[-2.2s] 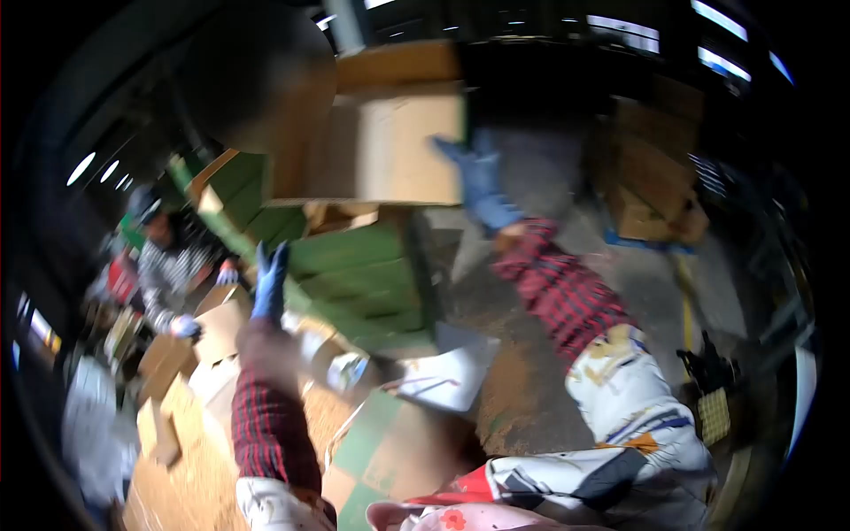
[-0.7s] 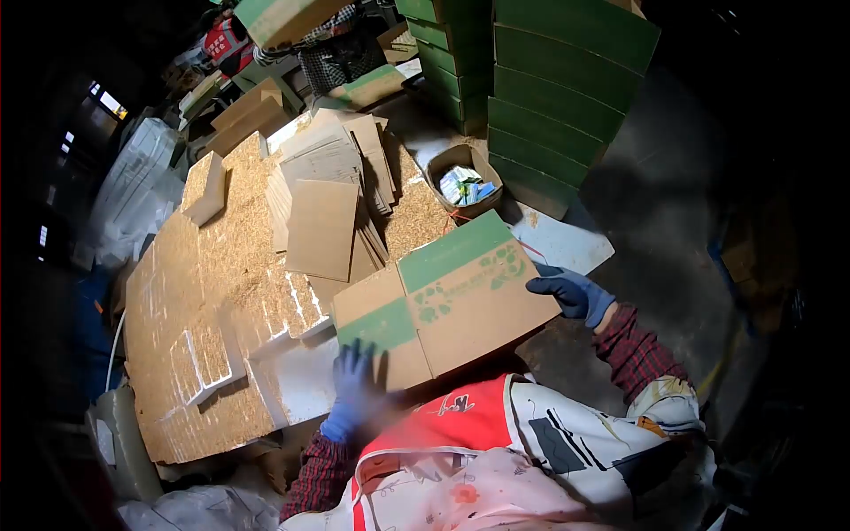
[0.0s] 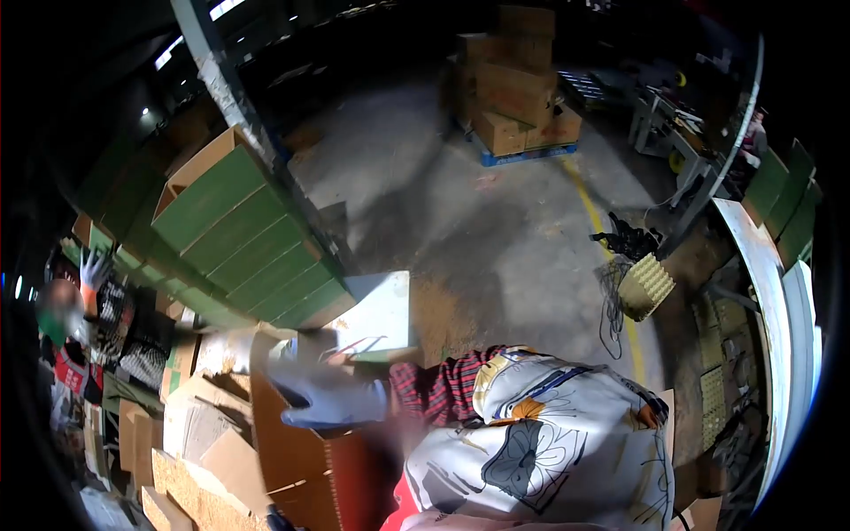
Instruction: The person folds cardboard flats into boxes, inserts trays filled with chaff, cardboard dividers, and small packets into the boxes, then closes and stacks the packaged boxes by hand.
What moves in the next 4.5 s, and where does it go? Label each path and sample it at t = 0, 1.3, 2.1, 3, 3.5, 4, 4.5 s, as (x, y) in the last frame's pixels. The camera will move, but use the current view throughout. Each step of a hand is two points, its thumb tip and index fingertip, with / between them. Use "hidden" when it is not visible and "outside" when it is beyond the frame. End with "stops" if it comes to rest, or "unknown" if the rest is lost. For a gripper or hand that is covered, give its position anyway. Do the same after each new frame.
green and brown cardboard box: (303, 445) (308, 470) (370, 441) (361, 474) (354, 454) (356, 487) (363, 485)
white foam tray of chaff: outside outside outside outside (314, 522) (331, 491) (331, 491)
left hand: (336, 493)/(307, 465) outside/(262, 522) outside outside outside (342, 521)/outside (261, 499)/(231, 505)
right hand: (291, 426)/(275, 378) (292, 478)/(252, 441) (322, 432)/(308, 419) (293, 454)/(295, 445) (299, 448)/(300, 449) (272, 373)/(264, 357) (265, 347)/(261, 345)

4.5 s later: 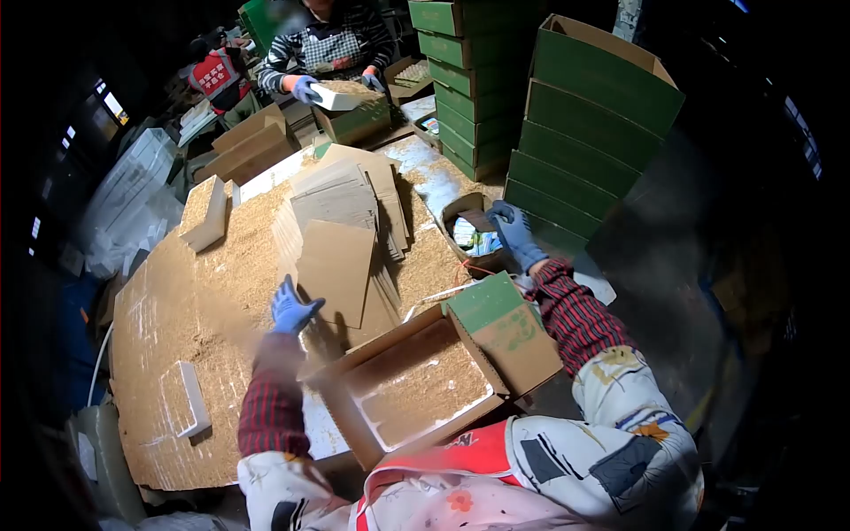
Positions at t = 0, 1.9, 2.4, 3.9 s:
green and brown cardboard box: (409, 385) (481, 321) (711, 29) (616, 29)
green and brown cardboard box: (507, 332) (507, 332) (507, 332) (428, 389)
brown cardboard divider sheet: (333, 272) (466, 341) (714, 19) hidden
left hand: (320, 302)/(285, 276) (379, 328)/(385, 305) (570, 65)/(535, 39) (389, 453)/(389, 406)
right hand: (489, 217)/(487, 211) (556, 310)/(565, 254) (735, 67)/(728, 62) (443, 296)/(453, 256)

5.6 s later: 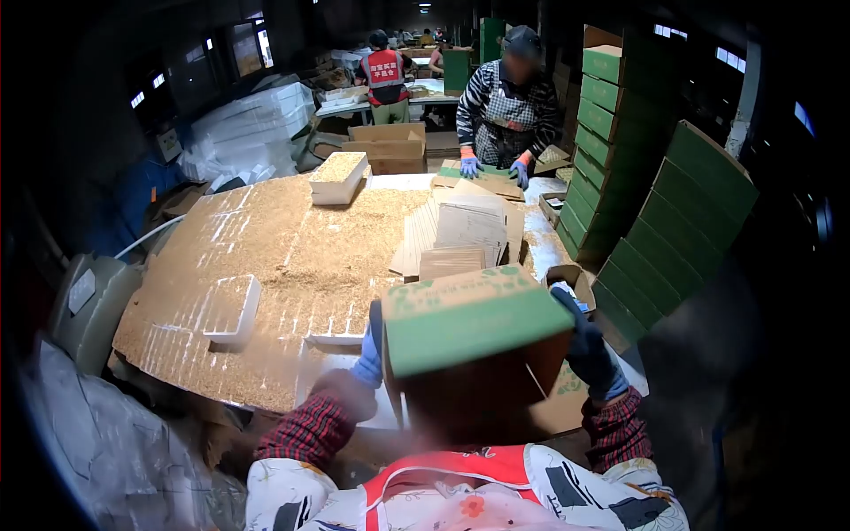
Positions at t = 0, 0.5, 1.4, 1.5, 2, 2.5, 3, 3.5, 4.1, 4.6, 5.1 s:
green and brown cardboard box: (475, 345) (488, 387) (494, 386) (518, 381) (524, 389) (510, 369) (504, 344) (497, 350) (470, 368) (469, 376) (663, 301)
white foam tray of chaff: (266, 369) (266, 369) (374, 336) (422, 352) (476, 357) (474, 360) (478, 373) (478, 373) hidden hidden hidden
brown cardboard divider sheet: (467, 299) (467, 299) (467, 299) (467, 299) (467, 299) (467, 299) (467, 299) (479, 309) (472, 369) (470, 387) (662, 305)
left hand: (413, 336)/(421, 321) (277, 399)/(267, 403) (301, 365)/(328, 364) (350, 398)/(351, 366) (417, 389)/(422, 362) (438, 374)/(421, 365) (461, 338)/(455, 318) (436, 308)/(446, 279) (443, 411)/(455, 407) (411, 358)/(417, 350) (572, 259)/(578, 248)
right hand: (576, 324)/(553, 296) (523, 348)/(527, 338) (526, 343)/(528, 334) (528, 340)/(526, 332) (532, 350)/(528, 332) (540, 328)/(528, 329) (571, 277)/(571, 274) (571, 315)/(570, 297) (488, 410)/(491, 393) (525, 370)/(525, 359) (708, 325)/(716, 297)

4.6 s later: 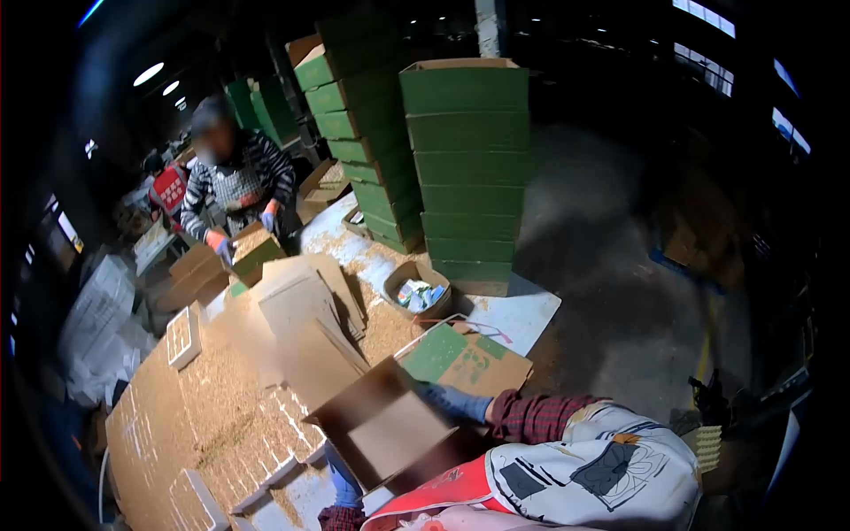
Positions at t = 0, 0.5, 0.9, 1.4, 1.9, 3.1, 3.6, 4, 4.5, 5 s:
green and brown cardboard box: (467, 133) (467, 133) (467, 133) (467, 133) (467, 107) (413, 137) stops
green and brown cardboard box: (465, 86) (465, 86) (465, 86) (465, 86) (457, 64) (396, 84) stops
green and brown cardboard box: (388, 427) (482, 256) (520, 5) (457, 53) hidden hidden hidden hidden hidden hidden
green and brown cardboard box: hidden hidden hidden hidden hidden hidden (408, 445) (392, 445) (393, 457) (403, 463)
stack of green boxes: (469, 199) (469, 199) (469, 199) (469, 199) (468, 164) (426, 181) stops
pile of flat green and brown cartons: (465, 365) (465, 365) (465, 365) (465, 365) (465, 365) (465, 365) (465, 365) (465, 365) (427, 413) (361, 493)
brown cardboard divider sheet: (396, 435) (489, 256) (525, 2) hidden hidden hidden hidden hidden hidden hidden
left hand: (332, 450)/(333, 439) (357, 300)/(363, 278) (421, 87)/(389, 88) (413, 78)/(382, 76) (432, 72)/(422, 75) (447, 279)/(420, 253) (378, 500)/(342, 506) (347, 495)/(328, 504) (335, 500)/(330, 496) (306, 530)/(304, 530)
right hand: (422, 392)/(418, 379) (548, 239)/(540, 203) (574, 19)/(571, 18) (539, 90)/(520, 99) (495, 225)/(496, 218) (476, 276)/(472, 279) (436, 399)/(436, 383) (442, 387)/(449, 378) (472, 365)/(479, 366) (441, 387)/(438, 401)

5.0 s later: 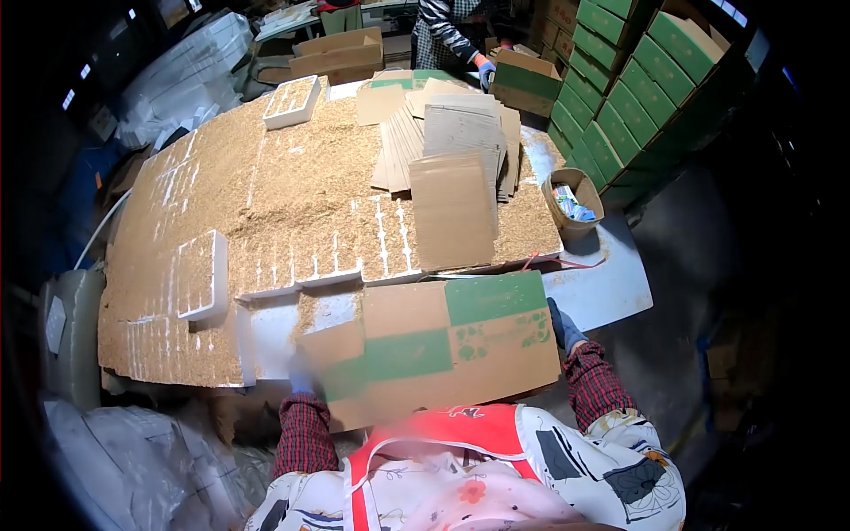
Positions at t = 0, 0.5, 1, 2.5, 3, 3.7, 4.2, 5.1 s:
green and brown cardboard box: (458, 342) (458, 340) (456, 343) (536, 324) (525, 326) (495, 329) stops
pile of flat green and brown cartons: (418, 352) (421, 355) (417, 355) (563, 311) stops
white foam tray of chaff: (327, 252) (327, 252) (327, 252) (327, 252) (327, 252) (327, 252) (325, 246) (304, 296)
left hand: (303, 353)/(299, 352) (311, 338)/(331, 336) (307, 338)/(310, 341) (501, 354)/(498, 311) (540, 331)/(551, 299) (435, 315)/(426, 294) (304, 279)/(324, 279) (277, 332)/(288, 318)
right hand: (548, 298)/(530, 307) (554, 295)/(530, 306) (536, 310)/(535, 305) (573, 241)/(578, 218) (598, 318)/(567, 278) (594, 289)/(578, 239) (528, 277)/(524, 269) (533, 278)/(525, 264)

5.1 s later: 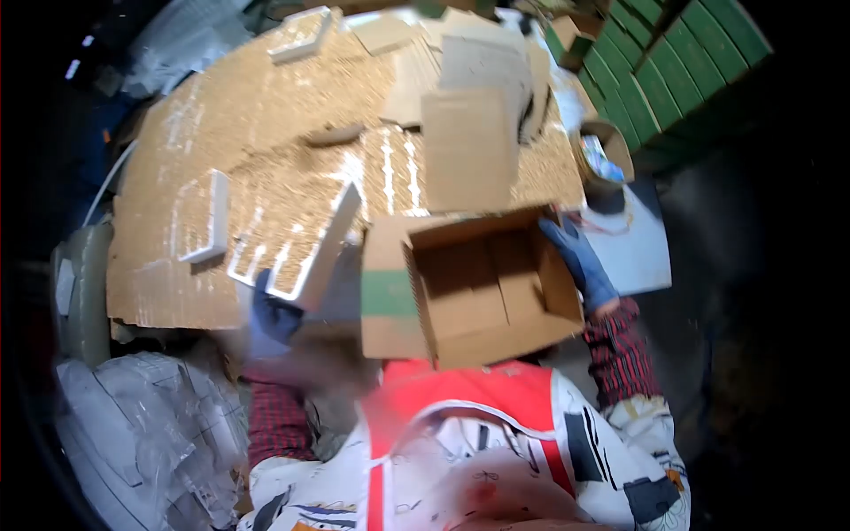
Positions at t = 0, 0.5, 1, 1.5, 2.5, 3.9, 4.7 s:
green and brown cardboard box: (491, 288) (546, 290) (490, 299) (489, 284) (505, 276) (513, 283) (499, 275)
white foam tray of chaff: (295, 236) (456, 303) (488, 282) (482, 281) (482, 281) (482, 281) hidden
brown cardboard divider sheet: (467, 150) (467, 150) (467, 150) (467, 150) (467, 150) (481, 96) (502, 285)
left hand: (267, 275)/(280, 259) (334, 334)/(357, 314) (436, 289)/(425, 269) (415, 304)/(388, 265) (413, 302)/(389, 272) (427, 132)/(429, 115) (458, 318)/(460, 290)
right hand: (548, 234)/(540, 217) (546, 218)/(540, 224) (548, 217)/(531, 210) (606, 301)/(600, 261) (651, 359)/(635, 347) (601, 249)/(611, 216) (560, 235)/(543, 223)

